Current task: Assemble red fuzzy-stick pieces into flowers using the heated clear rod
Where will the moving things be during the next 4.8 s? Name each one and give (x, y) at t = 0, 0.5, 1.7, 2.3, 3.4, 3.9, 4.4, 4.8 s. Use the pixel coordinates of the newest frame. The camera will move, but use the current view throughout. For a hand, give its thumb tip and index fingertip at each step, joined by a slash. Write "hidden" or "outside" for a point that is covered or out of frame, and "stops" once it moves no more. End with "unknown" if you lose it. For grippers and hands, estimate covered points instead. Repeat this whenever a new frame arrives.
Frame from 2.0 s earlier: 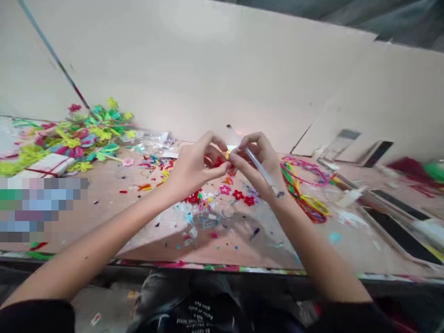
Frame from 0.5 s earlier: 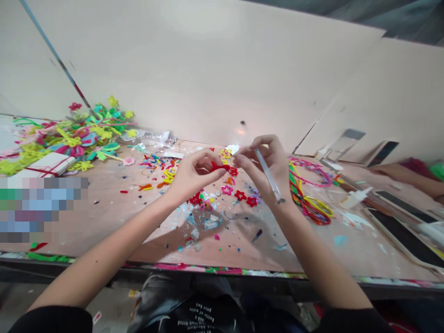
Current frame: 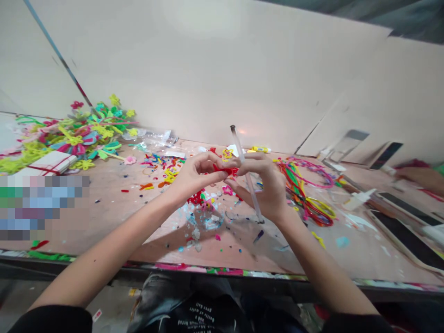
clear glue rod: (247, 174) (246, 176) (255, 173) (260, 178) (253, 176) (254, 179) (249, 179) (253, 179)
red fuzzy-stick flower: (230, 171) (229, 173) (231, 169) (229, 177) (227, 178) (226, 178) (222, 174) (223, 174)
left hand: (230, 174)/(222, 170) (230, 177)/(219, 171) (229, 171)/(221, 168) (234, 180)/(227, 179) (231, 184)/(227, 178) (231, 182)/(231, 180) (229, 178)/(228, 177) (230, 180)/(228, 175)
right hand: (231, 178)/(236, 174) (231, 179)/(235, 177) (230, 180)/(247, 168) (236, 170)/(251, 168) (230, 172)/(244, 166) (229, 176)/(239, 168) (227, 179)/(238, 171) (230, 172)/(242, 169)

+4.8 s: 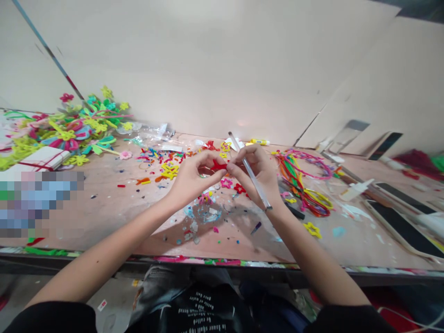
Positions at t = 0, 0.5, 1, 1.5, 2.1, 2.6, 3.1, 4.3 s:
clear glue rod: (249, 170) (250, 171) (248, 172) (246, 173) (252, 172) (271, 175) (279, 150) hidden
red fuzzy-stick flower: (219, 166) (220, 164) (220, 162) (219, 165) (220, 176) (218, 184) (216, 187) (213, 197)
left hand: (227, 172)/(224, 167) (226, 171)/(222, 170) (229, 172)/(223, 171) (226, 171)/(223, 172) (223, 179)/(218, 183) (221, 186)/(217, 193) (219, 189)/(215, 194) (215, 198)/(212, 204)
right hand: (226, 164)/(238, 161) (228, 163)/(241, 161) (225, 164)/(236, 162) (223, 167)/(233, 164) (243, 157)/(236, 168) (254, 150)/(243, 156) (275, 135)/(269, 139) (261, 146)/(260, 147)

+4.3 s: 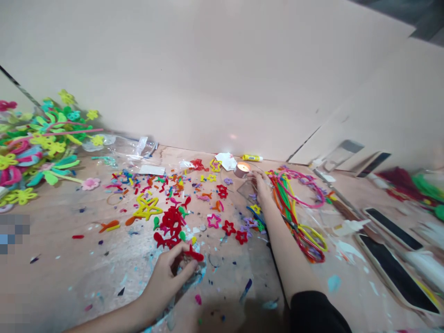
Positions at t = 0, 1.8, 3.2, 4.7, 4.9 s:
clear glue rod: hidden hidden (231, 231) (230, 280) (230, 280)
red fuzzy-stick flower: (195, 254) (194, 254) (184, 237) (184, 243) (183, 243)
left hand: (197, 259)/(194, 266) (197, 261)/(193, 264) (190, 246)/(184, 247) (190, 253)/(182, 257) (190, 254)/(183, 257)
right hand: (254, 169)/(252, 169) (254, 169)/(252, 169) (242, 230)/(233, 225) (214, 265)/(210, 258) (214, 265)/(209, 257)

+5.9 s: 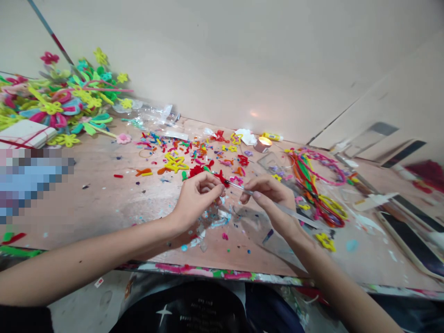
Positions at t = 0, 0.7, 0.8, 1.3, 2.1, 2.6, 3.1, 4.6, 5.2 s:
clear glue rod: (273, 204) (288, 216) (289, 219) (285, 233) (290, 209) (275, 220) (276, 219) (270, 184) (271, 184)
red fuzzy-stick flower: (222, 179) (224, 180) (224, 180) (225, 182) (228, 182) (232, 187) (230, 195) stops
left hand: (226, 187)/(221, 189) (226, 189)/(222, 192) (226, 190)/(222, 192) (227, 191)/(224, 194) (229, 190)/(224, 193) (234, 197)/(229, 199) (237, 203)/(229, 205) stops
right hand: (251, 192)/(247, 190) (252, 196)/(245, 195) (252, 197)/(245, 195) (254, 204)/(243, 204) (273, 184)/(261, 177) (241, 195)/(238, 196) (240, 195)/(239, 201) (272, 169)/(277, 192) (278, 166)/(281, 191)

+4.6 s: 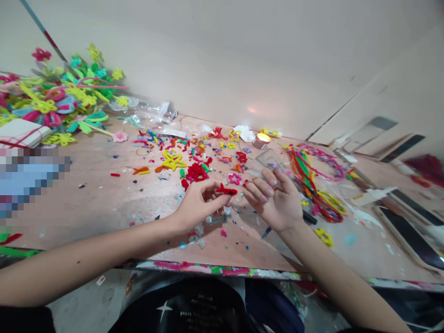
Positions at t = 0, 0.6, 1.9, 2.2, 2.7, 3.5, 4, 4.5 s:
clear glue rod: (267, 180) (268, 180) (267, 176) (268, 175) (268, 186) (280, 201) (270, 206) (269, 215)
right hand: (270, 164)/(275, 188) (276, 161)/(279, 187) (271, 165)/(277, 190) (271, 167)/(278, 193) (270, 172)/(276, 199) (247, 179)/(242, 190) (244, 182)/(243, 194) (240, 188)/(238, 194)

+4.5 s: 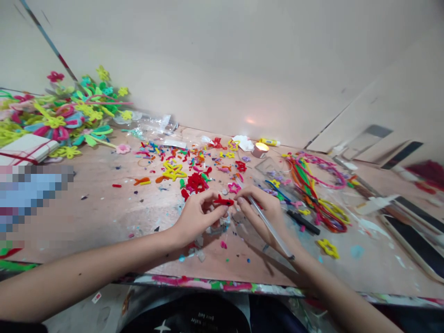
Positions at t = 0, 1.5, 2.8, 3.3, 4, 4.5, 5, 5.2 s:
red fuzzy-stick flower: (223, 201) (226, 208) (224, 207) (226, 211) stops
left hand: (230, 207)/(225, 209) (234, 213)/(228, 212) (220, 214)/(222, 214) stops
right hand: (239, 198)/(237, 204) (240, 201)/(234, 207) (242, 213)/(236, 215) (241, 217)/(237, 216) (243, 219)/(237, 219) (241, 216)/(235, 217) (245, 212)/(239, 213) (244, 214)/(238, 214)

